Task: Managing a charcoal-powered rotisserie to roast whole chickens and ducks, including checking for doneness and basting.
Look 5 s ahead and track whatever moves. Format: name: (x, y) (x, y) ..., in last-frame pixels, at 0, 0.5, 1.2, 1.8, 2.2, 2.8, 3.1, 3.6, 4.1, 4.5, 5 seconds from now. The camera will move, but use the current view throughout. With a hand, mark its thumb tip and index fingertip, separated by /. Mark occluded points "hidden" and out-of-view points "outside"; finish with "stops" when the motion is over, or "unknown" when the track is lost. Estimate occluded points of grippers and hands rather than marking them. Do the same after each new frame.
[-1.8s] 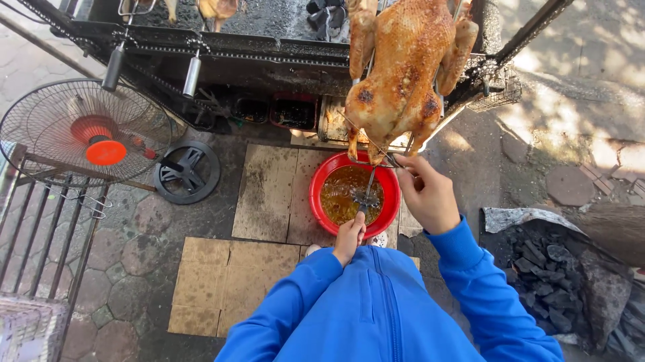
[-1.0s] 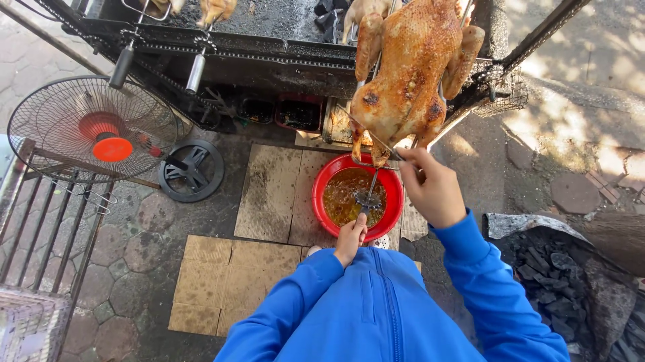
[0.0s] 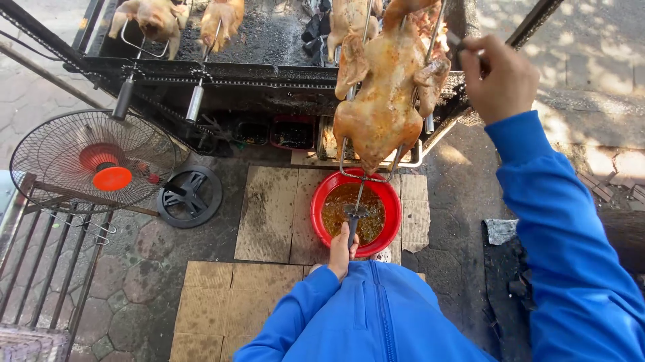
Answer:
browned roast duck on a spit: (387, 93) (377, 92) (371, 98) (372, 98) (377, 97) (369, 96) (371, 102) (372, 106) (379, 105) stops
knife with dark handle: (453, 42) (415, 130) (419, 140) hidden hidden (385, 189) (362, 192) (355, 194) (445, 175) (417, 172) (418, 160)
left hand: (343, 223)/(356, 242) (341, 225)/(351, 240) (342, 229)/(352, 242) (341, 229)/(351, 242) (342, 228)/(354, 243) (340, 229)/(352, 243) (340, 231)/(351, 242) (341, 232)/(352, 244) (350, 237)/(346, 244) stops
right hand: (474, 47)/(478, 48) (434, 137)/(432, 130) (427, 152)/(425, 144) (404, 171)/(402, 162) (429, 161)/(428, 154) (405, 203)/(405, 195) (373, 208)/(373, 196) (370, 203)/(365, 206) (450, 188)/(454, 177) (429, 199)/(431, 193) (426, 185)/(430, 175)

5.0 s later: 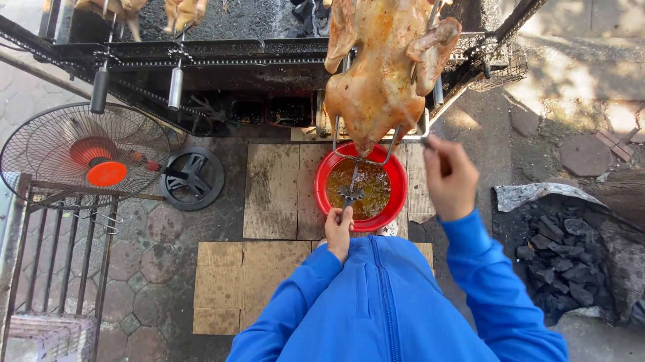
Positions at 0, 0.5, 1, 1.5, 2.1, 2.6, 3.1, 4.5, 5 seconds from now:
browned roast duck on a spit: (383, 65) (395, 75) (393, 57) (391, 66) (358, 76) (355, 89) (364, 75) hidden (425, 105)
knife with dark handle: (417, 129) (451, 80) (416, 72) (423, 123) (545, 81) (561, 49) (525, 56) stops
left hand: (349, 209)/(348, 216) (352, 209)/(363, 225) (354, 210)/(363, 230) (356, 212)/(363, 231) (349, 221)/(358, 239) (349, 227)/(359, 242) (358, 223)/(369, 237) (346, 73)/(336, 72) (330, 50)/(324, 47)
right hand: (427, 155)/(431, 144) (475, 110)/(474, 96) (451, 77)/(455, 74) (445, 142)/(445, 134) (532, 95)/(533, 92) (569, 62)/(562, 58) (502, 96)/(496, 96) unknown

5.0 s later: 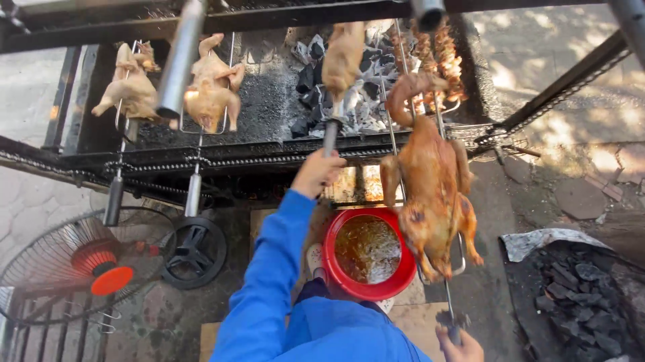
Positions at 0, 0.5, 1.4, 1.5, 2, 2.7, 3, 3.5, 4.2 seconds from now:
browned roast duck on a spit: (431, 186) (368, 86) (367, 82) (369, 80) (363, 74) (353, 73) (353, 72) stops
pale bird on a spit: (343, 58) (255, 83) (266, 80) (274, 81) (273, 79) (273, 83) (276, 91) (274, 82) (271, 79)
left hand: (343, 161)/(336, 157) (246, 194)/(239, 189) (265, 161)/(263, 162) (286, 168)/(276, 167) (287, 168)/(279, 179) (287, 183)/(282, 186) (292, 188)/(286, 191) (291, 180)/(287, 185) (288, 175)/(287, 182)
right hand: (439, 330)/(441, 335) (375, 181)/(380, 188) (378, 167)/(386, 170) (379, 165)/(386, 170) (376, 160)/(385, 171) (370, 160)/(377, 169) (372, 165)/(387, 164) (379, 162)/(372, 171) (388, 156)/(379, 169)

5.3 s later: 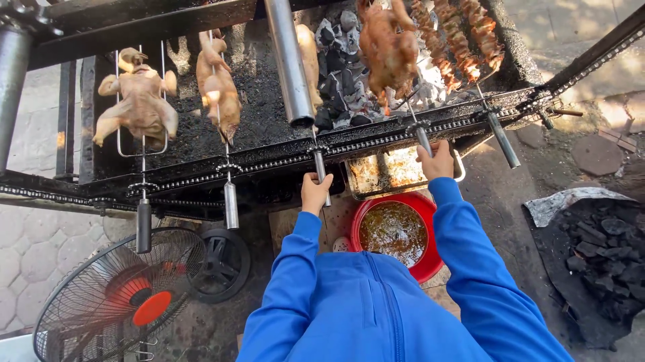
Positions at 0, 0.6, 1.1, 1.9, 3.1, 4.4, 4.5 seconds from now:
browned roast duck on a spit: (389, 48) (396, 55) (390, 50) (390, 47) (391, 46) (383, 37) (381, 36)
left hand: (331, 175)/(318, 177) (334, 173)/(327, 174) (313, 172)/(306, 173) (241, 192)/(226, 195) (240, 190)/(229, 194) stops
right hand: (419, 146)/(430, 147) (439, 141)/(422, 154) (423, 141)/(429, 150) (422, 145)/(429, 150) (420, 140)/(424, 154) (413, 141)/(419, 152) (413, 141)/(419, 151)

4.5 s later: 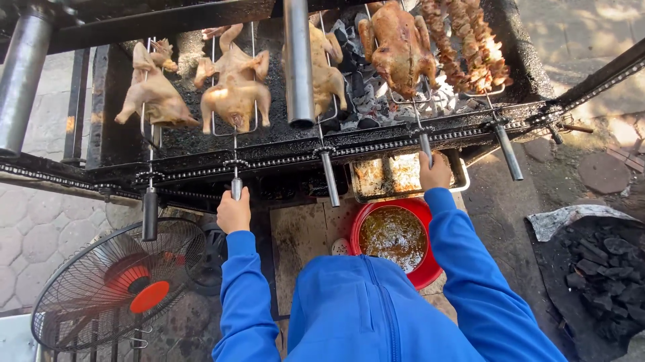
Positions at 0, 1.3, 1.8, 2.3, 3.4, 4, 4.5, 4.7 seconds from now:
browned roast duck on a spit: (399, 46) (399, 80) (357, 40) stops
pale duck on a spit: (235, 86) (236, 94) outside stops
metal tongs: (133, 337) (133, 337) hidden hidden outside outside outside outside
left hand: (245, 188)/(236, 196) (231, 198)/(235, 204) (264, 252)/(229, 245) (277, 343)/(250, 338) outside outside/(290, 357) (354, 314)/(352, 305) (363, 301)/(364, 291)
right hand: (422, 152)/(427, 162) (415, 170)/(424, 171) (411, 279)/(414, 281) (358, 284)/(361, 281) (151, 343)/(137, 340) (284, 328)/(287, 323) (459, 342)/(457, 343) outside

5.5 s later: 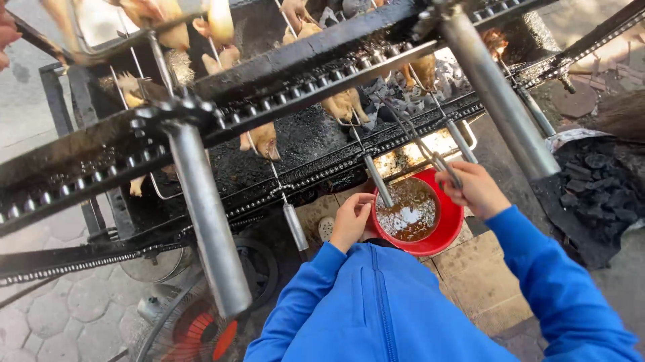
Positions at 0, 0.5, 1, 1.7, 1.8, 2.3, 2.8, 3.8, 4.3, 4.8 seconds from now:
pale bird on a spit: (341, 101) (341, 101) (341, 101) (341, 101) (341, 101) (341, 101) (341, 101) (341, 101) (341, 101) (319, 60)
metal tongs: (423, 146) (401, 115) (391, 119) (386, 95) (387, 91) (391, 99) (396, 85) (415, 115) (419, 121) (397, 114)
left hand: (369, 205)/(373, 198) (362, 190)/(367, 180) (361, 185)/(365, 178) (363, 183)/(367, 174) (365, 183)/(368, 175) (365, 180)/(370, 172) (366, 180)/(370, 173) (371, 184)/(375, 177) (368, 184)/(366, 174) (386, 177)/(383, 180)
right hand: (447, 170)/(439, 176) (407, 130)/(410, 136) (398, 136)/(399, 143) (386, 108)/(384, 113) (386, 101)/(385, 107) (393, 112)/(389, 116) (395, 92)/(393, 98) (450, 136)/(461, 137) (458, 142)/(467, 143) (428, 135)/(443, 129)

